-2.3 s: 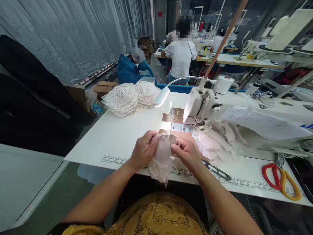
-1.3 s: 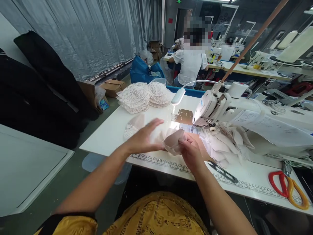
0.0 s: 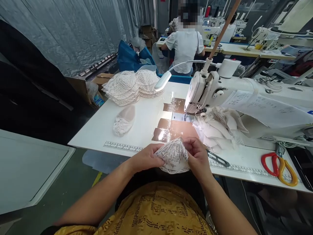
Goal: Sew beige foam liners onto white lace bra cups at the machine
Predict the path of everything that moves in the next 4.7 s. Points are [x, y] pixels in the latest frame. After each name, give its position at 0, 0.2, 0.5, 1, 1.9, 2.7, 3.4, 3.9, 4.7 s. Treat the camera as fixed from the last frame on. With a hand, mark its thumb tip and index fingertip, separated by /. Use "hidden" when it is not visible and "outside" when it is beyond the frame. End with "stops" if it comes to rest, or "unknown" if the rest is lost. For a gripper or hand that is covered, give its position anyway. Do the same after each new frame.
white lace bra cup with beige liner: [173, 157] [174, 153] [177, 140] [177, 138] [160, 139] [174, 124] [176, 108] [178, 116] [177, 106]
left hand: [167, 165]/[173, 158] [167, 163]/[173, 155] [159, 146]/[162, 139] [161, 169]/[159, 165] [167, 143]/[168, 144] [178, 134]/[175, 139] [183, 127]/[181, 131] [182, 124]/[184, 124] [180, 120]/[184, 118]
right hand: [180, 148]/[182, 144] [184, 144]/[181, 154] [186, 145]/[185, 151] [184, 145]/[181, 146] [170, 143]/[171, 148] [177, 132]/[180, 137] [192, 125]/[186, 126] [190, 131]/[184, 132] [190, 129]/[183, 125]

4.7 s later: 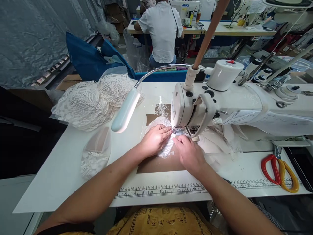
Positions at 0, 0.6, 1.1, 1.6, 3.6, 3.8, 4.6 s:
white lace bra cup with beige liner: [96, 153] [96, 153] [95, 166] [113, 178] [173, 234] outside [158, 213]
white lace bra cup with beige liner: [160, 136] [158, 138] [95, 153] stops
left hand: [170, 138]/[175, 133] [166, 143]/[165, 131] [68, 158]/[79, 154] [95, 170]/[98, 174] unknown
right hand: [183, 147]/[174, 140] [181, 146]/[174, 139] [176, 153]/[173, 145] [158, 188]/[152, 174] outside/[171, 216] outside/[177, 228] outside/[167, 224]

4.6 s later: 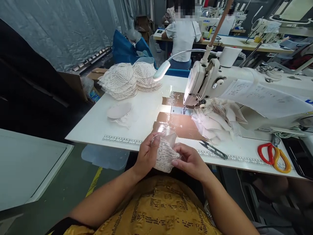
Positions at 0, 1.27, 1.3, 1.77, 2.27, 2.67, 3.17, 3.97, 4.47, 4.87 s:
white lace bra cup with beige liner: [165, 152] [177, 161] [177, 159] [165, 152] [169, 141] [170, 137] [171, 125] [172, 113] [171, 109] [171, 109]
left hand: [160, 137]/[165, 138] [169, 166]/[175, 153] [169, 167]/[174, 156] [162, 154]/[164, 137] [170, 134]/[173, 134] [175, 125]/[173, 132] unknown
right hand: [174, 156]/[172, 156] [178, 144]/[178, 148] [179, 143]/[180, 147] [170, 146]/[172, 148] [174, 132]/[177, 137] [176, 127]/[179, 132] [177, 134]/[165, 129] [189, 123]/[183, 124] [189, 120]/[182, 116] [188, 121]/[182, 116]

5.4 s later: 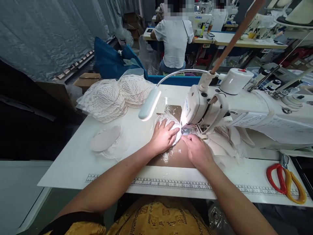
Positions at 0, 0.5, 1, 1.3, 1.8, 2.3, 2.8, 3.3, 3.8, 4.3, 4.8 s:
white lace bra cup with beige liner: [168, 129] [167, 129] [167, 140] [169, 146] [172, 153] [170, 149] [169, 147] [167, 144] stops
left hand: [174, 135]/[179, 130] [173, 136]/[178, 130] [166, 149]/[176, 147] [171, 146]/[175, 141] [178, 145]/[182, 139] [176, 143]/[182, 136] [174, 141]/[182, 135] [176, 147]/[178, 145] [174, 144]/[175, 146] [176, 151]/[181, 150] [176, 151]/[183, 149]
right hand: [191, 145]/[182, 138] [189, 145]/[182, 142] [191, 146]/[183, 143] [192, 146]/[183, 144] [190, 146]/[184, 144] [191, 146]/[184, 145] [191, 147]/[183, 144] [190, 146]/[183, 143] [191, 152]/[184, 151] [197, 159]/[184, 154] [195, 156]/[183, 150]

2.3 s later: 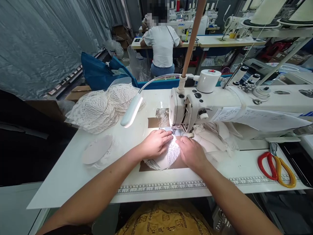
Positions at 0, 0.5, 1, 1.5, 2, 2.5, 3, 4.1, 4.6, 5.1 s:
white lace bra cup with beige liner: [163, 152] [162, 151] [160, 147] [159, 149] [159, 147] [159, 147] [159, 147] [158, 133] [157, 131] [160, 148]
left hand: [168, 145]/[174, 138] [166, 144]/[174, 137] [168, 149]/[170, 147] [165, 147]/[167, 149] [169, 153]/[174, 151] [169, 153]/[175, 151] [166, 150]/[174, 145] [165, 138]/[173, 135] [164, 136]/[172, 131] [168, 140]/[172, 136]
right hand: [184, 146]/[178, 146] [183, 147]/[176, 145] [182, 146]/[176, 144] [183, 152]/[177, 153] [190, 158]/[178, 155] [187, 156]/[176, 152] [188, 156]/[178, 155] [183, 144]/[173, 139] stops

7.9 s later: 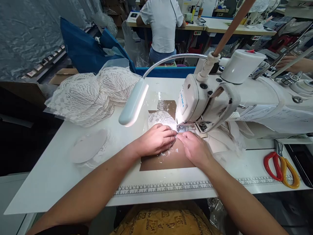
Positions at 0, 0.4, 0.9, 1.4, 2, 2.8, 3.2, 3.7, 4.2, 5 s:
left hand: [173, 145]/[178, 141] [172, 142]/[176, 138] [170, 142]/[178, 139] [174, 144]/[179, 138] [173, 143]/[178, 137] [175, 142]/[179, 139] [175, 141]/[177, 136] [173, 141]/[174, 136] [174, 144]/[172, 143] [174, 146]/[176, 144]
right hand: [187, 142]/[177, 135] [187, 143]/[176, 136] [186, 145]/[177, 142] [186, 144]/[178, 141] [187, 141]/[179, 136] [186, 144]/[178, 141] [186, 142]/[178, 136] [187, 141]/[178, 134] [186, 144]/[176, 141] [186, 144]/[177, 140]

